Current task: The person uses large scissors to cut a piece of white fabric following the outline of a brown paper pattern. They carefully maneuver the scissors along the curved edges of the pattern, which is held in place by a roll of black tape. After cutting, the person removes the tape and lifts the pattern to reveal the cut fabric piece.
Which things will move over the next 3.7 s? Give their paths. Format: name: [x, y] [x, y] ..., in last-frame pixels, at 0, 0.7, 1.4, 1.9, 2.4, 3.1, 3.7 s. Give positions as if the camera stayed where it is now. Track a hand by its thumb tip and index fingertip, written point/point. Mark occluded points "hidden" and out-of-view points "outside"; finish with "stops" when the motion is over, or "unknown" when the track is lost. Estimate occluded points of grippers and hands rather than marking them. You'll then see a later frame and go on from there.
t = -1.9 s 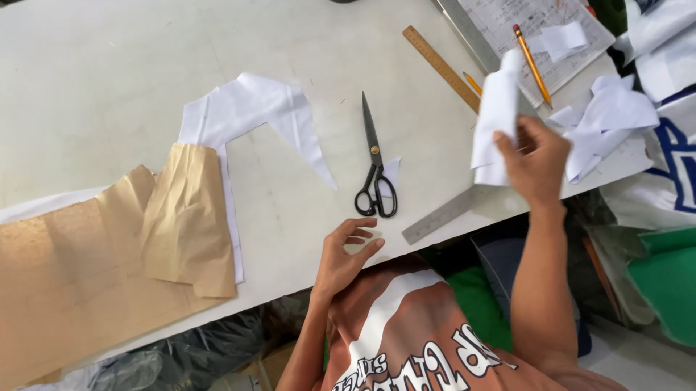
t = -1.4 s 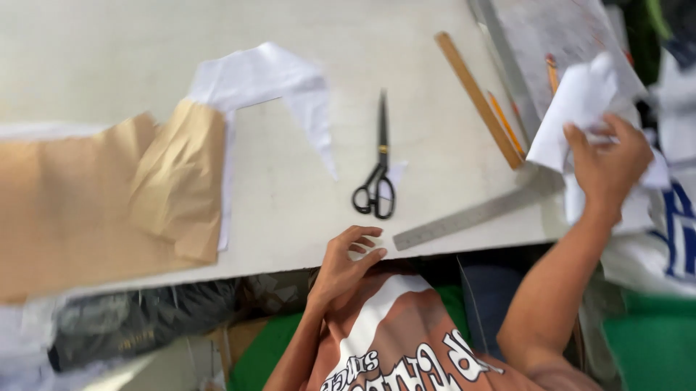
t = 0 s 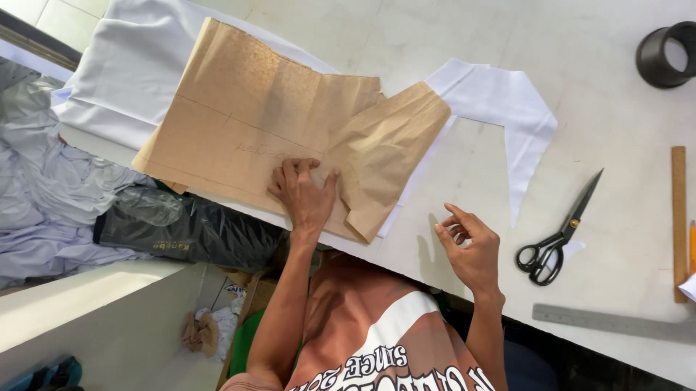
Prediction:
brown paper pattern: [285, 133] [315, 152] [334, 161] stops
black ball bearing weight: hidden [387, 173] [387, 173] [400, 175] [543, 178] [593, 171] [611, 164]
left hand: [334, 173]/[319, 167] [441, 222]/[441, 217] [359, 186]/[349, 151] [365, 198]/[355, 155] stops
right hand: [439, 227]/[447, 207] [502, 243]/[514, 225] [402, 209]/[418, 172] [381, 197]/[398, 150] [513, 178]/[557, 157] [564, 179]/[606, 150] [491, 195]/[518, 179]

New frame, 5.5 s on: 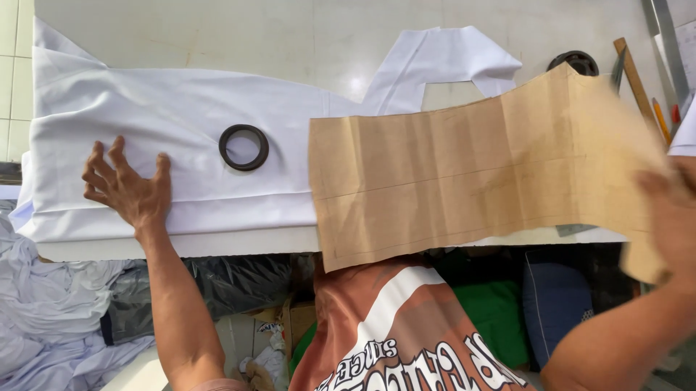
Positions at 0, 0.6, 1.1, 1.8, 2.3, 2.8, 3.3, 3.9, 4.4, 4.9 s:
brown paper pattern: [495, 168] [417, 180] [415, 175] [443, 176] [461, 176] [411, 176] [407, 181] [431, 179] [405, 174] [427, 172]
left hand: [163, 159]/[124, 141] [162, 159]/[121, 144] [214, 162]/[202, 155] [342, 188]/[331, 171] [345, 181]/[342, 180] [346, 185]/[347, 184] [368, 191]/[352, 179] [379, 196]/[369, 181] [377, 173]/[372, 172] [412, 190]/[415, 176]
right hand: [606, 174]/[627, 166] [363, 244]/[366, 201] [522, 171]/[541, 161] [526, 184]/[531, 189] [531, 193]/[533, 196] [425, 192]/[429, 190] [454, 194]/[468, 192] [458, 198]/[470, 185] [412, 196]/[419, 181] [418, 215]/[434, 173]

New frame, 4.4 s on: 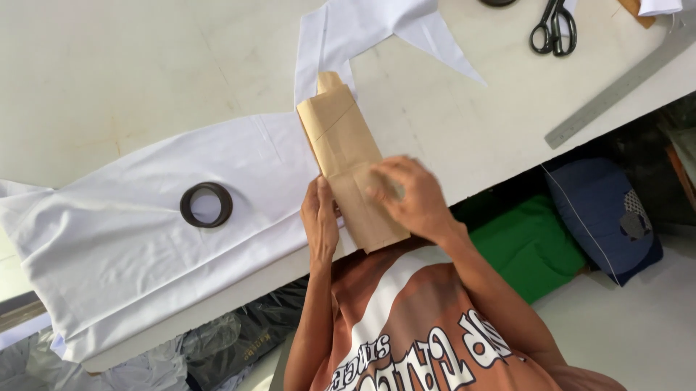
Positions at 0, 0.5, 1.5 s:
brown paper pattern: [350, 168] [366, 159] [493, 116]
left hand: [328, 176]/[328, 172] [364, 180]/[363, 163] [460, 123]/[464, 115]
right hand: [367, 186]/[370, 166] [376, 206]/[380, 153] [555, 123]/[505, 118]

